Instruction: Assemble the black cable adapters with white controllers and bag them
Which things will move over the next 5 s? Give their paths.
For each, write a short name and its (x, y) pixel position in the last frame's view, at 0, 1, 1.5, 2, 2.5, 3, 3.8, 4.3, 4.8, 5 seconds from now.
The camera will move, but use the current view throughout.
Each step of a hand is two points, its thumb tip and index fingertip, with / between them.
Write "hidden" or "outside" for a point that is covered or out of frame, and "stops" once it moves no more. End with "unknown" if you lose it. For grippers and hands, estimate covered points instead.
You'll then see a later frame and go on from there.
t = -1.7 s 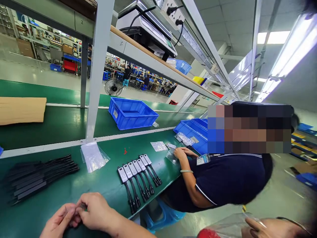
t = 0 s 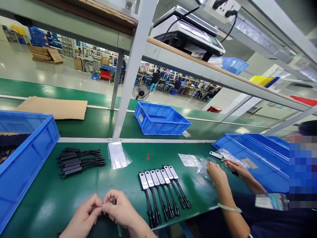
crumpled clear film: (103, 210) (101, 129) (104, 134) stops
small green-handled tool: (118, 227) hidden hidden (140, 214) (125, 212) (107, 209) (105, 205) (112, 198) (120, 190) (116, 194)
black cable adapter with white controller: hidden hidden hidden hidden (73, 173) (69, 190) (103, 182) (103, 186) (102, 190) (101, 203)
left hand: (103, 206)/(100, 214) (101, 131)/(99, 131) (103, 134)/(103, 132) (97, 128)/(96, 127) (69, 178)/(64, 178) (60, 191)/(62, 194) (106, 178)/(110, 177) unknown

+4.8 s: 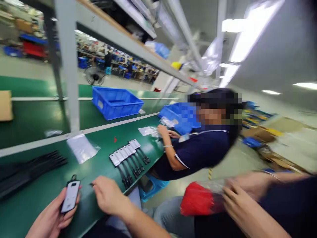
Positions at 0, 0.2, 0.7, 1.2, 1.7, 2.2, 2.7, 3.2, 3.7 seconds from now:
small green-handled tool: (92, 184) (88, 190) (87, 195) (83, 187) hidden hidden hidden hidden (101, 184)
black cable adapter with white controller: (71, 196) (76, 208) (82, 211) (78, 202) (80, 207) (82, 210) (83, 209) (82, 208) outside
left hand: (71, 192)/(79, 189) (67, 203)/(81, 199) (74, 203)/(86, 207) (69, 196)/(81, 201) (68, 201)/(79, 204) (71, 202)/(82, 205) (73, 201)/(84, 198) (69, 202)/(81, 201) (9, 234)/(27, 221)
right hand: (96, 190)/(91, 188) (90, 192)/(88, 195) (91, 193)/(91, 201) (87, 187)/(88, 195) (83, 189)/(85, 199) (86, 190)/(87, 199) (86, 189)/(88, 198) (80, 193)/(86, 204) (72, 184)/(78, 184)

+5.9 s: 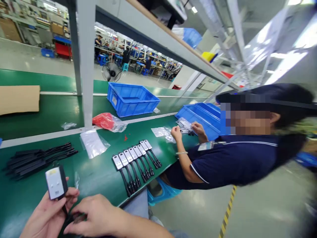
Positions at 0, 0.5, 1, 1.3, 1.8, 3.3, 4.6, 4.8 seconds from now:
small green-handled tool: hidden hidden (97, 183) (90, 178) hidden hidden (135, 190) (138, 189)
black cable adapter with white controller: (56, 182) (69, 182) (79, 182) (78, 187) (79, 190) (78, 191) (108, 168) (111, 167)

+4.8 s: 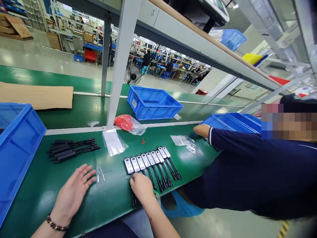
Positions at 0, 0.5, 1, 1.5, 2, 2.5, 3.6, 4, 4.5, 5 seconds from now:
small green-handled tool: (156, 194) (153, 199) (123, 190) hidden hidden hidden hidden hidden (150, 197) (153, 199)
black cable adapter with white controller: hidden (63, 158) (68, 168) (99, 176) (101, 179) (102, 180) (69, 189) (113, 169) (123, 166) (124, 165)
left hand: (81, 172)/(87, 165) (77, 156)/(81, 152) (87, 178)/(88, 168) (97, 167)/(108, 170) (100, 171)/(107, 179) (100, 172)/(108, 180) (67, 183)/(77, 182) (107, 168)/(117, 168) (113, 172)/(116, 166) (117, 172)/(119, 165)
right hand: (133, 178)/(135, 180) (127, 182)/(130, 185) (117, 188)/(116, 186) (104, 209)/(108, 207) (111, 170)/(112, 176) (111, 170)/(112, 177) (101, 176)/(104, 176) (118, 193)/(120, 200) (126, 186)/(127, 188) (128, 185)/(130, 186)

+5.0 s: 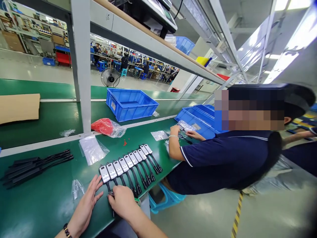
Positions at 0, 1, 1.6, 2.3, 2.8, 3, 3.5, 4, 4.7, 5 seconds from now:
black cable adapter with white controller: (118, 168) (118, 168) (118, 167) (123, 166) (132, 161) (132, 165) stops
black cable adapter with white controller: (111, 171) (111, 171) (112, 170) (117, 169) (126, 164) (128, 168) stops
black cable adapter with white controller: (105, 174) (107, 173) (106, 172) (112, 173) (121, 167) (121, 171) stops
black cable adapter with white controller: hidden hidden hidden hidden hidden hidden (15, 188) (28, 204) (70, 197) (71, 197)
row of black adapters with white controllers: (138, 157) (138, 157) (138, 154) (142, 154) (148, 150) (148, 153) (145, 154) stops
left hand: (95, 184)/(99, 175) (96, 183)/(100, 174) (97, 182)/(101, 173) (105, 182)/(108, 174) (118, 177)/(119, 169) (90, 185)/(92, 179) (37, 195)/(38, 190) (13, 204)/(36, 192) (67, 188)/(79, 184) (68, 188)/(79, 186)
right hand: (110, 195)/(113, 195) (146, 151)/(149, 150) (150, 157)/(149, 148) (154, 156)/(153, 146) (159, 149)/(160, 141) (153, 150)/(153, 146) (61, 174)/(59, 173) unknown

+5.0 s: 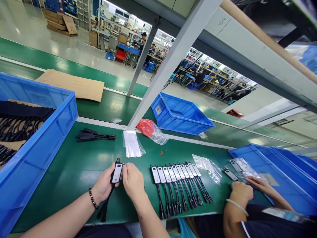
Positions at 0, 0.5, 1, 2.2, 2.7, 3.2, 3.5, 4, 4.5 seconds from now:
small green-handled tool: hidden hidden (144, 180) (174, 212) (180, 208) (152, 192) (136, 183) (110, 169) (131, 170)
black cable adapter with white controller: (117, 173) (117, 173) (105, 161) (148, 169) (149, 171) stops
black cable adapter with white controller: hidden hidden hidden hidden (87, 137) (83, 139) (84, 145) (97, 152) (117, 175)
left hand: (116, 164)/(123, 167) (116, 164)/(123, 166) (103, 153)/(111, 155) (121, 172)/(135, 173) (106, 155)/(110, 153) (98, 152)/(99, 150) (94, 151)/(96, 150) (98, 152)/(102, 148) (115, 167)/(122, 173)
right hand: (125, 166)/(124, 171) (124, 165)/(124, 174) (121, 166)/(124, 172) (151, 189)/(151, 193) (152, 180)/(154, 183) (101, 140)/(100, 139) (101, 142)/(100, 141) (109, 169)/(111, 167) (134, 172)/(132, 178)

